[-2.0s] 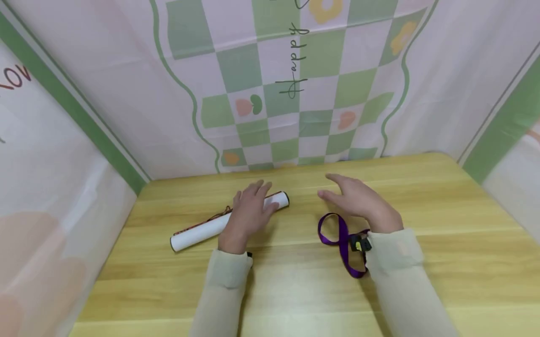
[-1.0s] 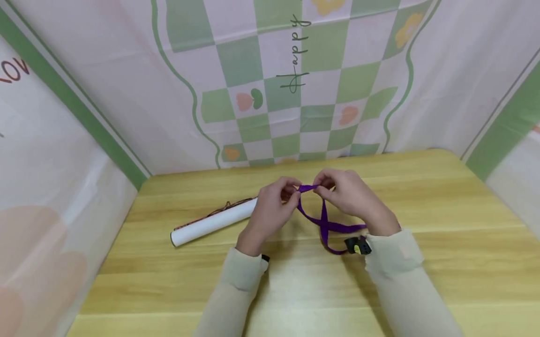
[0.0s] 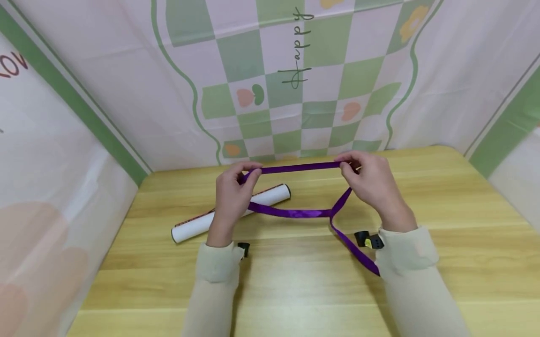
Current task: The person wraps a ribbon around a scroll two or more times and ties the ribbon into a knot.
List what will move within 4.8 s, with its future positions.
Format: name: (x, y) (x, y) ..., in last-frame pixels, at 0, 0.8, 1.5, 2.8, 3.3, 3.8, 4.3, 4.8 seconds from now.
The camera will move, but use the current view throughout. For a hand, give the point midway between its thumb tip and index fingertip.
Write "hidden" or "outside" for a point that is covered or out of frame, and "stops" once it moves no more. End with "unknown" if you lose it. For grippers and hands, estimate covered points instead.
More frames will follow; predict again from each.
white rolled scroll with red edge: (245, 208) (245, 208) (245, 208) (245, 208) (245, 208) (231, 211) (250, 211) (294, 237)
purple ribbon: (300, 168) (304, 158) (304, 152) (303, 230) (301, 230) (297, 232) (293, 232) (309, 229)
left hand: (272, 168) (240, 160) (192, 156) (220, 240) (223, 221) (223, 218) (239, 210) (286, 208)
right hand: (351, 162) (394, 153) (431, 143) (411, 208) (403, 196) (376, 202) (372, 211) (373, 212)

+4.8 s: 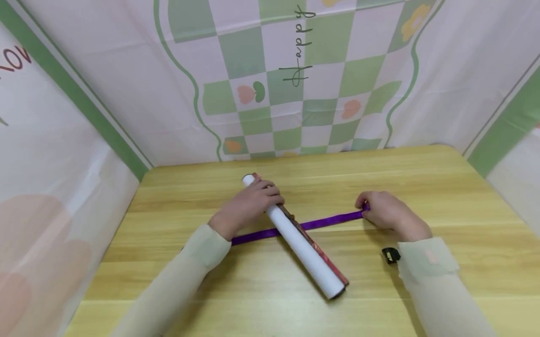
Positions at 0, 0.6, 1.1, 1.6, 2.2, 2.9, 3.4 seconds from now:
purple ribbon: (308, 226) (315, 224) (316, 224) (284, 232) (283, 231) (281, 228) (293, 182)
left hand: (285, 206) (308, 208) (306, 210) (273, 236) (253, 224) (223, 197) (314, 123)
right hand: (371, 210) (370, 210) (350, 210) (338, 225) (342, 214) (341, 194) (349, 216)

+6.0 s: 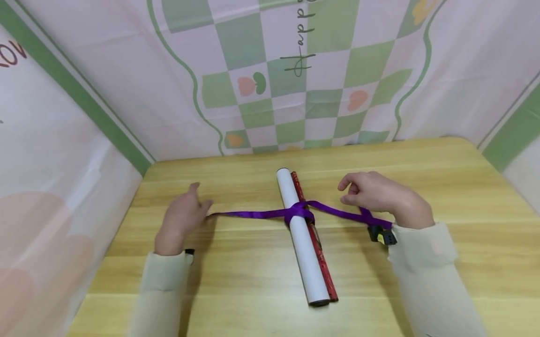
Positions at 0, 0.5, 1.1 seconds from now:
right hand: (351, 196) (377, 202) (388, 150)

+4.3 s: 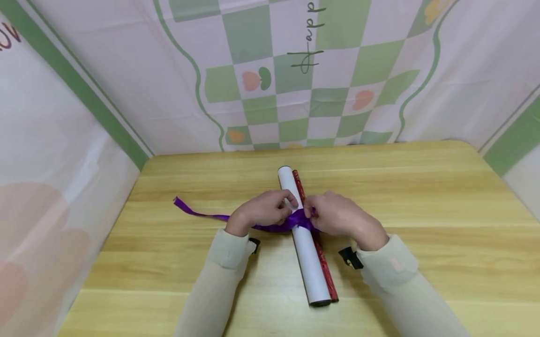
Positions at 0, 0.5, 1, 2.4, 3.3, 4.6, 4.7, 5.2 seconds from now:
left hand: (304, 208) (303, 219) (306, 207) (299, 209) (301, 179) (291, 218) (290, 219) (298, 221)
right hand: (323, 219) (325, 218) (323, 215) (318, 212) (310, 193) (377, 174) (382, 179) (344, 193)

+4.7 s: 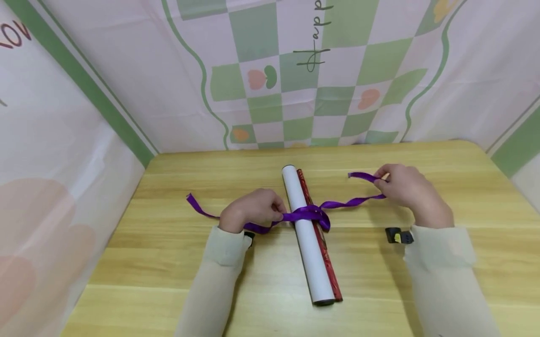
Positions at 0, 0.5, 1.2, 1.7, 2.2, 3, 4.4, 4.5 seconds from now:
purple ribbon: (309, 213) (309, 214) (306, 209) (303, 213) (299, 210) (308, 213) (301, 213) (301, 213)
left hand: (294, 218) (303, 220) (301, 218) (288, 214) (280, 199) (315, 217) (294, 213) (293, 212)
right hand: (388, 179) (349, 192) (333, 203) (359, 195) (389, 202) (328, 216) (349, 220) (350, 221)

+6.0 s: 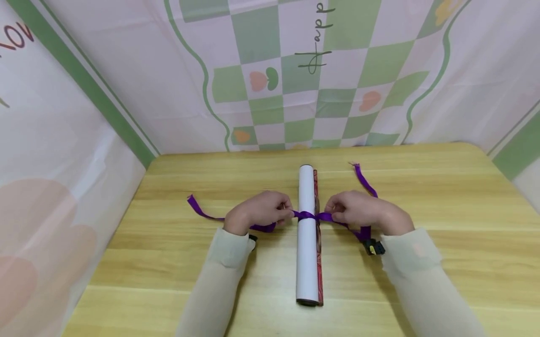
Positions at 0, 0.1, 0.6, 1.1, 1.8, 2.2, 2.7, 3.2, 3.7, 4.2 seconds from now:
left hand: (302, 215) (303, 217) (292, 217) (287, 209) (299, 190) (301, 184) (317, 166) stops
right hand: (341, 216) (340, 219) (343, 224) (354, 224) (352, 217) (354, 209) (356, 208) (355, 228) (348, 210) (339, 182)

